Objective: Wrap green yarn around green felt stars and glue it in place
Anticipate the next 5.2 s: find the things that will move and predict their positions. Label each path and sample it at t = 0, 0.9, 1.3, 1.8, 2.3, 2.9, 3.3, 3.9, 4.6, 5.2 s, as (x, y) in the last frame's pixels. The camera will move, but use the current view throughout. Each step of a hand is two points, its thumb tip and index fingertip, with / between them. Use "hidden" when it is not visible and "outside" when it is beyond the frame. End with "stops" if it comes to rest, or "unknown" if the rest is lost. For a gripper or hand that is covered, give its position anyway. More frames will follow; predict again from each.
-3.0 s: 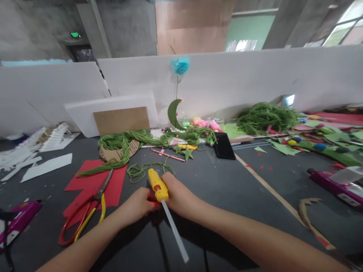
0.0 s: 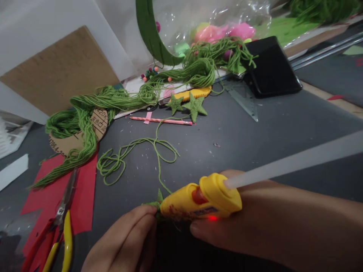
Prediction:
yellow hot glue gun: hidden (189, 222) (221, 173) (234, 177) stops
green yarn-wrapped felt star: (157, 204) (156, 208) (161, 222) (154, 217) (156, 220) (157, 215) (156, 214) (156, 212) (157, 214) (153, 215)
left hand: (142, 234)/(152, 216) (146, 229)/(156, 219) (144, 230)/(154, 229) (146, 226)/(154, 230) (147, 222)/(157, 220) (148, 221)/(154, 224) (146, 221)/(156, 219) (146, 222)/(157, 225) (147, 215)/(152, 214) (146, 222)/(156, 213)

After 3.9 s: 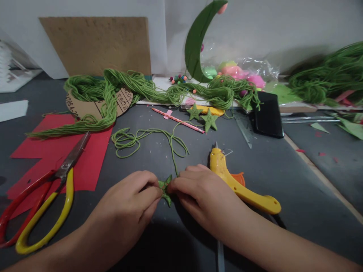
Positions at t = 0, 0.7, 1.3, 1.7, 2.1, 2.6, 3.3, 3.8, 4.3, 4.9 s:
green yarn-wrapped felt star: (165, 190) (165, 191) (163, 191) (158, 194) (161, 192) (162, 190) (163, 190) (161, 188) (161, 191) (158, 194)
left hand: (158, 194)/(163, 200) (157, 189)/(162, 190) (159, 194)/(165, 191) (155, 197)/(163, 188) (156, 188)/(163, 184) (143, 185)/(160, 196) (142, 211)/(166, 206) (145, 206)/(164, 204) (139, 213)/(166, 207) outside/(160, 211)
right hand: (178, 192)/(172, 199) (177, 195)/(174, 198) (168, 196)/(170, 199) (169, 196)/(168, 197) (169, 199)/(165, 200) (171, 196)/(172, 209) (174, 197)/(168, 201) (175, 193)/(172, 205) (176, 200)/(172, 205) (173, 204)/(163, 205)

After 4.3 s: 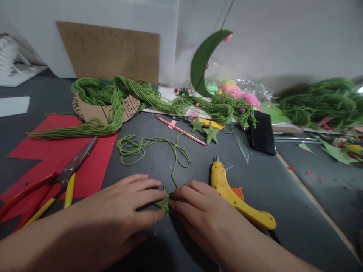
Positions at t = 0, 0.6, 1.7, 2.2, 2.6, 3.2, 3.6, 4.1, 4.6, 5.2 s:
green yarn-wrapped felt star: (166, 202) (164, 206) (159, 214) (159, 206) (165, 202) (164, 201) (165, 201) (164, 205) stops
pink patterned pen: (181, 131) (181, 131) (167, 121) (269, 187) (241, 192) (234, 196) (222, 178) (212, 166) (208, 160) (210, 166)
left hand: (144, 225)/(171, 219) outside/(166, 223) outside/(163, 232) outside/(163, 223) (134, 264)/(163, 219) (134, 263)/(164, 218) (133, 268)/(164, 214) (137, 269)/(168, 208) (143, 266)/(168, 210) (139, 260)/(168, 209)
right hand: (180, 212)/(176, 217) (178, 217)/(168, 216) (168, 123)/(171, 117) (228, 199)/(223, 197) (192, 194)/(186, 198) (184, 201)/(175, 209) (187, 189)/(189, 190) (190, 174)/(195, 176) (199, 158)/(203, 159) (193, 171)/(197, 171)

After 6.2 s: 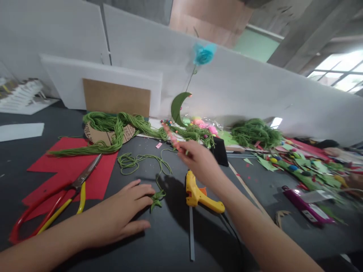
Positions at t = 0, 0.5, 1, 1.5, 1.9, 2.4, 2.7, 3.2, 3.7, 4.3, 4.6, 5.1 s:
yellow hot glue gun: (197, 195) (197, 195) (197, 195) (196, 194) (197, 180) (199, 182) stops
pink patterned pen: (173, 140) (157, 145) stops
scissors with red and yellow handles: (73, 189) (73, 189) (73, 189) (73, 189) (73, 189) (86, 181) (82, 186) (142, 179) (203, 210) (193, 219) (186, 216) (187, 215)
left hand: (148, 224)/(158, 206) (143, 199)/(152, 190) (153, 197)/(152, 193) (153, 172)/(150, 183) (152, 177)/(152, 181) (87, 172)/(86, 166) (81, 174)/(77, 180) (139, 162)/(134, 174) (161, 194)/(160, 196) (156, 192)/(157, 196) (154, 191)/(155, 196) (158, 192)/(159, 196)
right hand: (180, 153)/(175, 151) (165, 158)/(160, 156) (161, 194)/(160, 195) (208, 187)/(210, 194) (213, 181)/(202, 177) (137, 176)/(122, 169) (130, 202)/(120, 171) (134, 222)/(140, 211) (208, 237)/(216, 226) (199, 239)/(202, 223) (190, 232)/(198, 223) (190, 234)/(201, 226)

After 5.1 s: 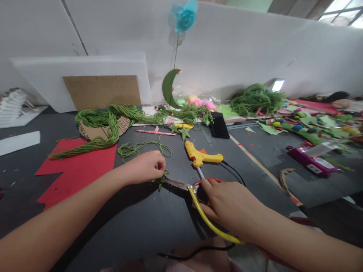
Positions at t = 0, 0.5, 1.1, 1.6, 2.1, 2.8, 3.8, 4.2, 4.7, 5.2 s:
green yarn-wrapped felt star: (161, 180) (159, 175) (155, 166) (151, 153) (151, 146) (156, 147) (158, 143) (154, 160) (150, 162) (151, 163)
loose strand of green yarn: (142, 149) (157, 147) (157, 147) (157, 147) (157, 147) (146, 145) (140, 142) (136, 145) (139, 146) (141, 146)
scissors with red and yellow handles: (193, 188) (187, 185) (187, 178) (189, 149) (170, 131) (178, 132) (178, 134) (163, 139) (181, 188) (166, 183)
left hand: (161, 172)/(162, 175) (152, 175)/(151, 171) (140, 157)/(150, 140) (151, 151)/(151, 156) (147, 148)/(145, 153) (144, 154)/(134, 164) (154, 152)/(149, 158) (150, 158)/(149, 162) (146, 159)/(146, 162) (147, 160)/(145, 164)
right hand: (196, 202)/(206, 194) (184, 195)/(199, 198) (185, 180)/(194, 198) (181, 152)/(190, 172) (156, 148)/(162, 144) (163, 147)/(167, 143) (166, 146)/(170, 140) (156, 153)/(165, 149) (184, 179)/(182, 220) (169, 169)/(162, 205)

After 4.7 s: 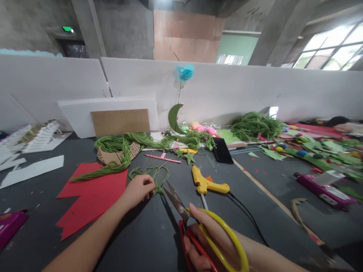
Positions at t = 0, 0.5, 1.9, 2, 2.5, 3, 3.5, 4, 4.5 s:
green yarn-wrapped felt star: (158, 188) (159, 189) (155, 186) (155, 186) (155, 186) (155, 186) (152, 185) (153, 199) (154, 199)
scissors with red and yellow handles: (188, 216) (175, 211) (176, 210) (167, 226) (132, 200) (171, 153) (164, 152) stops
left hand: (155, 185)/(154, 188) (155, 186)/(154, 190) (145, 167)/(143, 171) (145, 169)/(143, 173) (144, 173)/(143, 177) (143, 167)/(142, 172) (145, 166)/(144, 171) (143, 163)/(142, 168) (129, 156)/(130, 160)
right hand: (191, 207)/(190, 252) (176, 196)/(170, 234) (199, 212)/(183, 203) (195, 230)/(175, 217) (140, 204)/(138, 197) (179, 157)/(175, 154) (154, 191)/(157, 181) (165, 200)/(159, 195) (174, 147)/(170, 146)

